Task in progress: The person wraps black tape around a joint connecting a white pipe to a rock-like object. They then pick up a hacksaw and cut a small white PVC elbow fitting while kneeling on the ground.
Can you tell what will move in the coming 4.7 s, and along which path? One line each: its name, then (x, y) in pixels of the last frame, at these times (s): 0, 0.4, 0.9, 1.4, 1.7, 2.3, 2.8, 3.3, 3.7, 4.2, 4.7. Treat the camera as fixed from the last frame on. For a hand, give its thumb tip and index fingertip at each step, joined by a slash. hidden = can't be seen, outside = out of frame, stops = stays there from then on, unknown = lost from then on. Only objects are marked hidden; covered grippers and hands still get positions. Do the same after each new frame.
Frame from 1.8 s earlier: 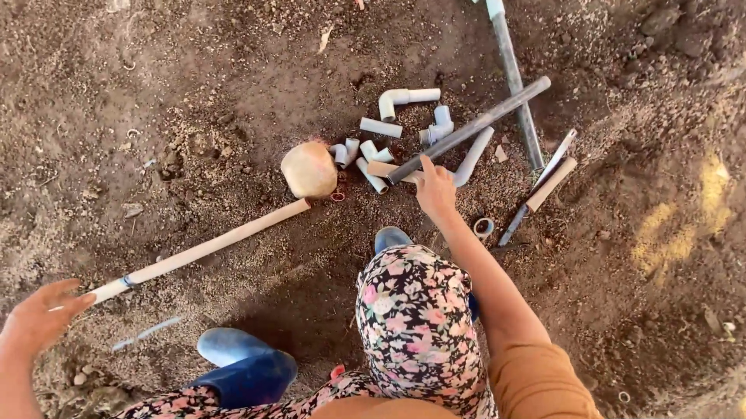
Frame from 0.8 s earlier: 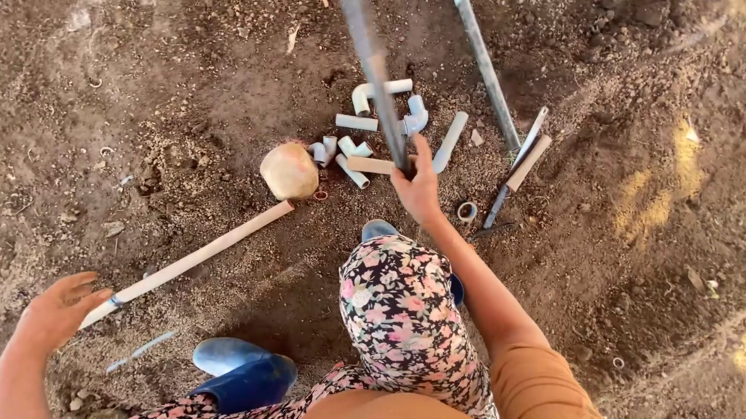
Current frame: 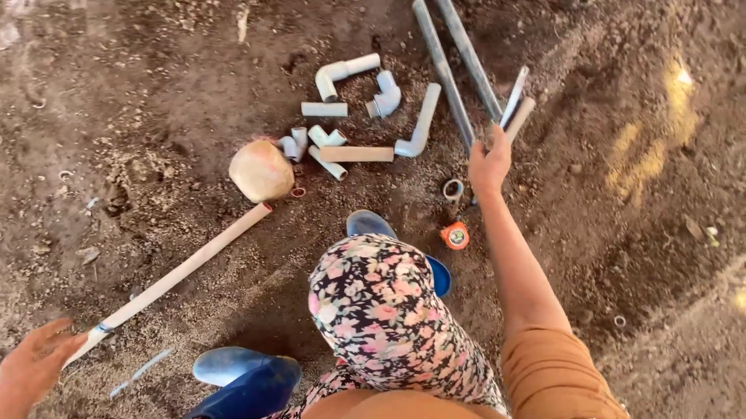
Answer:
hacksaw blade with dark handle: (509, 107) (509, 107) (519, 141) (452, 194) (443, 207) (727, 368) (402, 354) (179, 297) (203, 262) (226, 252) (253, 227)
long whitish pipe with taped joint: (163, 284) (163, 284) (163, 284) (163, 284) (163, 284) (163, 284) (74, 308) (113, 281) (109, 279) (107, 256) (115, 252)
left hand: (83, 338)/(66, 322) (83, 341)/(68, 322) (49, 363)/(24, 343) (50, 379)/(25, 360) (46, 412)/(17, 390) outside (211, 255)/(204, 239) (242, 219)/(228, 204) (219, 196)/(213, 182) (207, 177)/(205, 168) (214, 174)/(211, 174)
right hand: (478, 146)/(490, 127) (491, 185)/(497, 184) (487, 183)/(489, 182) (451, 213)/(467, 195) (457, 200)/(464, 200) (710, 241)/(701, 240) (484, 289)/(443, 276) (350, 279)/(351, 276) (354, 279)/(354, 270) (357, 277)/(357, 267) (365, 271)/(364, 262)

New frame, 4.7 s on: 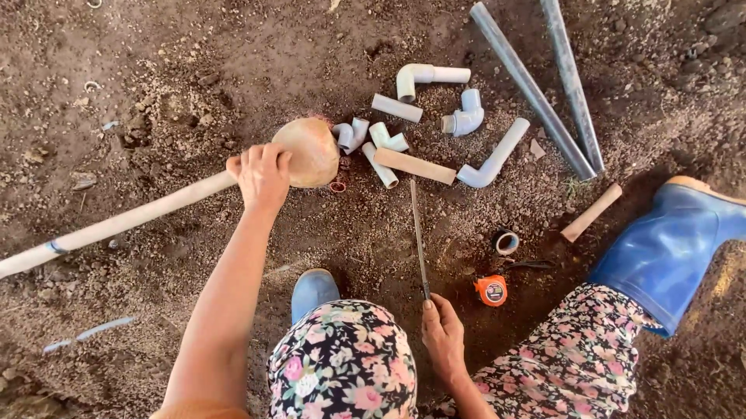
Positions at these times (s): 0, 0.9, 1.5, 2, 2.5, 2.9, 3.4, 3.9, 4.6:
hacksaw blade with dark handle: (420, 244) (430, 239) (492, 227) (474, 227) (418, 240) (414, 243) (413, 244) (406, 247) (468, 231)
long whitish pipe with taped joint: (146, 213) (99, 246) stops
gray PVC pipe with elbow: (497, 157) (497, 157) (492, 143) (400, 148) (279, 168) (260, 157) (266, 160) (273, 161) (457, 185)
left hand: (286, 154)/(282, 153) (376, 184)/(384, 175) (475, 186)/(482, 167) (375, 184)/(377, 153) (250, 187)/(254, 177) (291, 160)/(285, 141) (296, 163)/(292, 143) (303, 165)/(301, 147) (420, 88)/(413, 88)
right hand: (426, 308)/(423, 297) (435, 298)/(431, 289) (482, 290)/(472, 283) (468, 295)/(464, 282) (425, 307)/(429, 284) (421, 307)/(425, 285) (422, 306)/(423, 287) (418, 309)/(419, 289) (464, 288)/(459, 275)

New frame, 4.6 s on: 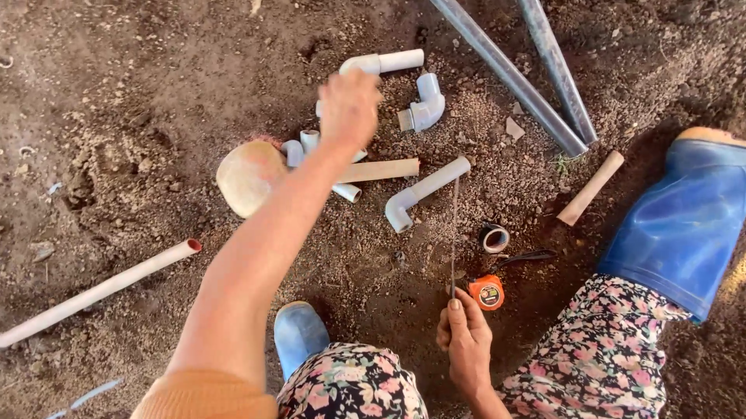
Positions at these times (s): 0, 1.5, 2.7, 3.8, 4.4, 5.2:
hacksaw blade with dark handle: (453, 240) (420, 239) (376, 254) (317, 225) (320, 224) (278, 166)
white PVC elbow with pipe stub: (375, 64) (407, 133) stops
short gray PVC pipe piece: (321, 109) (351, 121) (234, 206) (264, 175) stops
left hand: (379, 89)/(371, 89) (356, 129)/(364, 115) (262, 207)/(252, 188) (296, 171)/(286, 161) stops
right hand: (452, 305)/(447, 290) (426, 304)/(423, 291) (387, 313)/(391, 284) (342, 264)/(337, 248) (344, 265)/(338, 247) (315, 220)/(312, 205)

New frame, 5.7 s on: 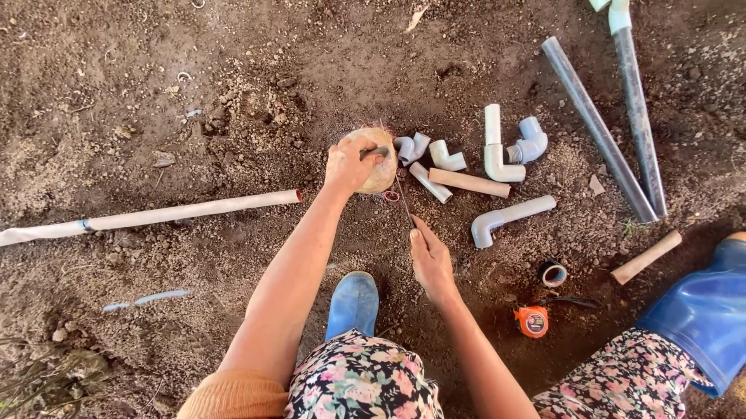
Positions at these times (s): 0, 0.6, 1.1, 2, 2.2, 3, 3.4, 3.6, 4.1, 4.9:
hacksaw blade with dark handle: (399, 184) (391, 154) (390, 152) (384, 128) (388, 142) (399, 192) (391, 169) (386, 149) (394, 176) (384, 145)
right hand: (417, 232)/(410, 219) (410, 209)/(403, 197) (412, 206)/(407, 195) (405, 185)/(399, 174) (407, 198)/(401, 188) (418, 238)/(412, 226) (412, 225)/(407, 213) (409, 202)/(404, 191) (412, 231)/(409, 218) (404, 198)/(401, 189)

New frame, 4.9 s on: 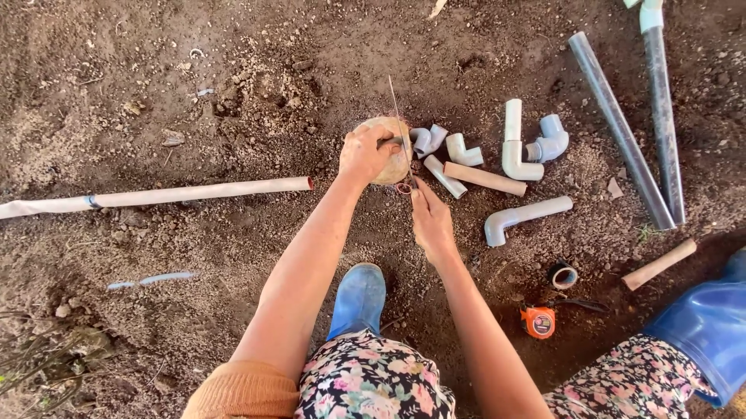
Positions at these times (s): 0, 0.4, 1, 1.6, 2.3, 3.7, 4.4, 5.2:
hacksaw blade with dark handle: (402, 135) (408, 171) (404, 145) (395, 115) (406, 167) (393, 111) (392, 115) (407, 176)
right hand: (420, 191)/(416, 181) (427, 228)/(423, 214) (420, 205)/(416, 192) (412, 172)/(412, 161) (422, 223)/(420, 211) (408, 168)/(408, 155) (411, 173)/(409, 159) (424, 236)/(423, 222)

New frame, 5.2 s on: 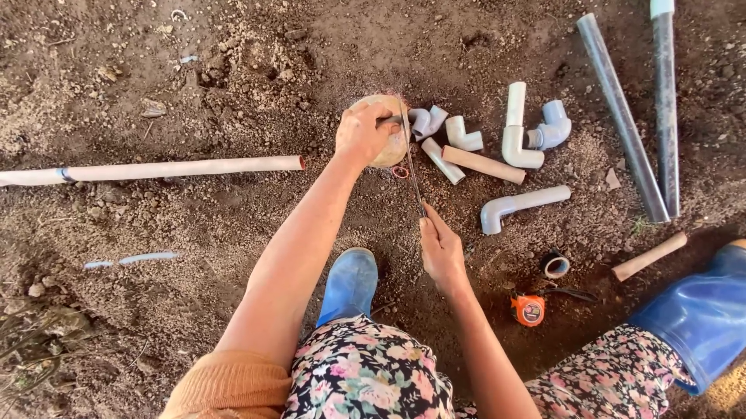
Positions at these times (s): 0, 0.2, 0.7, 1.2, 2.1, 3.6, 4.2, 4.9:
hacksaw blade with dark handle: (410, 159) (407, 134) (398, 102) (397, 95) (402, 117) (412, 147) (404, 112) (407, 139)
right hand: (425, 222)/(424, 207) (424, 199)/(421, 186) (412, 166)/(413, 154) (411, 153)/(412, 142) (418, 179)/(416, 164) (425, 210)/(425, 195) (423, 174)/(421, 162) (423, 202)/(421, 189)

